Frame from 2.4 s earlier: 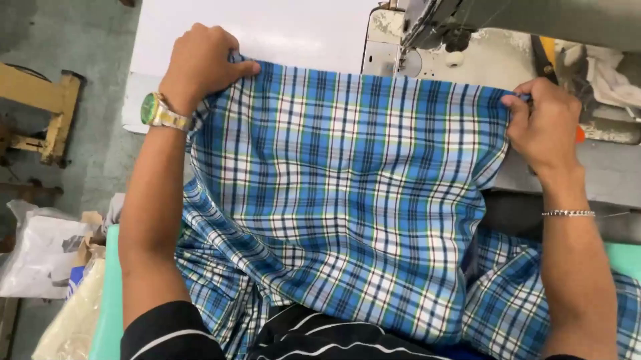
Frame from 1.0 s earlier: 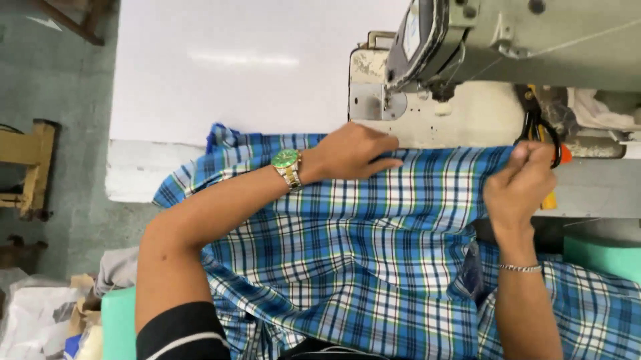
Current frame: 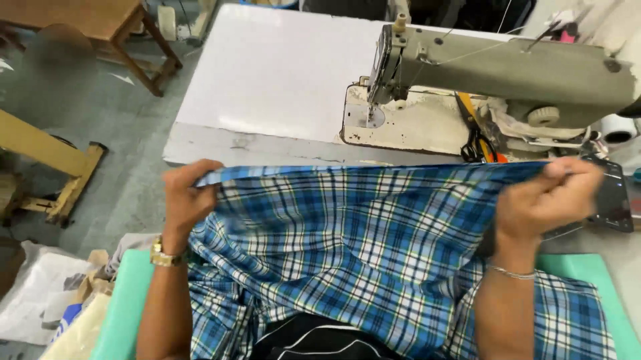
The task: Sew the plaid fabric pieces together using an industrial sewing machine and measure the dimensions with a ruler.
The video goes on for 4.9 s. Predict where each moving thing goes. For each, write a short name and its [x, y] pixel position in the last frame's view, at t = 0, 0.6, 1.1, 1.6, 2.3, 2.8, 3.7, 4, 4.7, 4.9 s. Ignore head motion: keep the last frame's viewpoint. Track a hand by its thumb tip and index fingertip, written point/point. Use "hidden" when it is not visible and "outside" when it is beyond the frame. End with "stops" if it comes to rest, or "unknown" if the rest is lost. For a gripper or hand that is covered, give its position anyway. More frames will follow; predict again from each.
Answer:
blue plaid fabric: [346, 240] [343, 268] [336, 255] [325, 249] [324, 249] [331, 243] [336, 243] [336, 241] [333, 237] [329, 238]
left hand: [208, 190]/[224, 174] [249, 168]/[220, 173] [344, 170]/[331, 170] [368, 172]/[351, 171] [356, 172]/[349, 171] [358, 162]/[354, 162] [361, 147]/[355, 130] [356, 140]/[348, 153] [326, 132]/[331, 138] [287, 137]/[287, 132]
right hand: [565, 168]/[553, 168] [525, 161]/[520, 168] [488, 166]/[487, 179] [408, 160]/[420, 146] [374, 174]/[386, 172] [374, 165]/[380, 166] [380, 162]/[388, 162] [380, 159]/[387, 161] [378, 157]/[384, 158] [377, 156]/[383, 157]

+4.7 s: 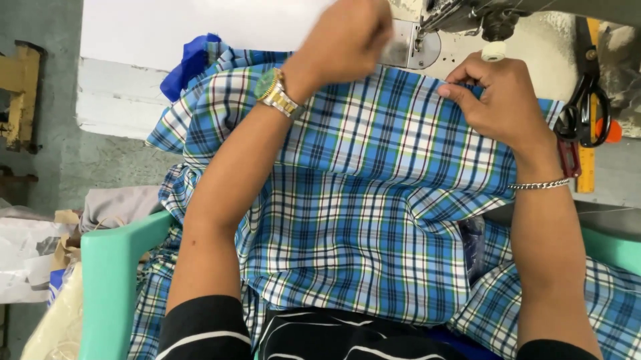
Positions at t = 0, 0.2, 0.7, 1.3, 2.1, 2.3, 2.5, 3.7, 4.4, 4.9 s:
blue plaid fabric: [356, 180] [351, 181] [349, 179] [347, 182] [351, 185] [350, 185] [349, 185] [355, 204] [359, 200] [356, 196]
left hand: [371, 33]/[378, 46] [308, 25]/[312, 22] [329, 10]/[326, 16] [401, 15]/[378, 27] [422, 101]/[414, 88] [423, 87]/[417, 89] [420, 86]/[415, 87] [402, 58]/[408, 70] [401, 60]/[405, 70] [323, 76]/[285, 84]
right hand: [438, 87]/[444, 89] [436, 86]/[443, 87] [433, 86]/[440, 85] [432, 89]/[439, 90] [434, 100]/[447, 97] [434, 100]/[448, 94] [436, 94]/[446, 90] [516, 50]/[480, 51] [506, 51]/[474, 53] [514, 48]/[487, 52]

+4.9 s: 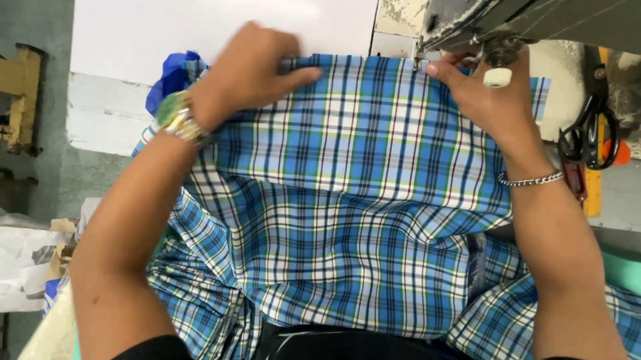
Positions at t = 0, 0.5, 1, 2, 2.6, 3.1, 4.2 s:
blue plaid fabric: [356, 195] [338, 188] [325, 188] [344, 186] [346, 186] [345, 178] [347, 178]
left hand: [324, 73]/[285, 81] [232, 34]/[197, 52] [228, 35]/[193, 41] [414, 81]/[408, 58] [415, 79]/[407, 58] [413, 81]/[408, 58] [412, 79]/[407, 51]
right hand: [518, 45]/[491, 49] [428, 52]/[445, 67] [417, 54]/[443, 67] [452, 46]/[468, 56] [431, 49]/[452, 57] [498, 62]/[521, 61] [468, 135]/[523, 89]

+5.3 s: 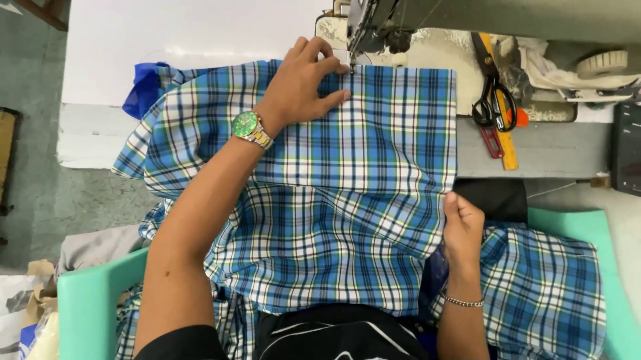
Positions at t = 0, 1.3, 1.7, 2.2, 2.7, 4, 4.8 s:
left hand: [349, 93]/[342, 71] [347, 94]/[340, 72] [347, 94]/[339, 72] [345, 95]/[340, 74] [348, 104]/[339, 76] [342, 122]/[336, 75] [345, 132]/[335, 75]
right hand: [451, 192]/[459, 223] [431, 199]/[451, 194] [457, 204]/[442, 218] [418, 173]/[430, 137] [382, 147]/[413, 105] [408, 193]/[441, 153] [561, 133]/[564, 170]

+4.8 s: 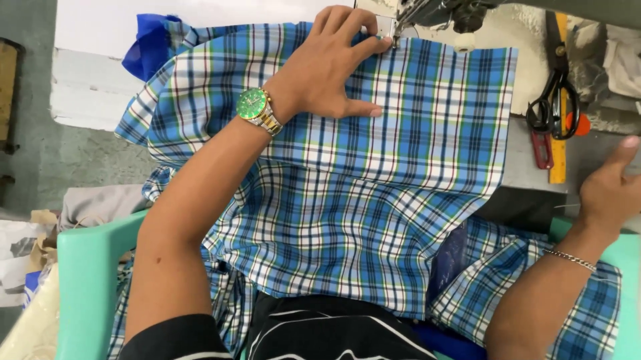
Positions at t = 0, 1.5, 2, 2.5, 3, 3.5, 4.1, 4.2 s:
blue plaid fabric: [335, 172] [338, 174] [329, 171] [323, 175] [323, 169] stops
yellow ruler: [560, 100] [560, 100] [556, 86] [570, 156] [407, 163] [352, 151] [351, 144] [351, 140]
left hand: [385, 115]/[385, 44] [384, 114]/[388, 43] [376, 114]/[380, 43] [369, 114]/[372, 45] [354, 58]/[362, 44] [367, 72]/[363, 49] stops
right hand: [626, 142]/[618, 183] [597, 145]/[599, 143] [545, 147]/[554, 152] [591, 238]/[585, 244] [428, 235]/[416, 229] [342, 221]/[330, 221] [341, 214]/[330, 213] [341, 214]/[331, 212]

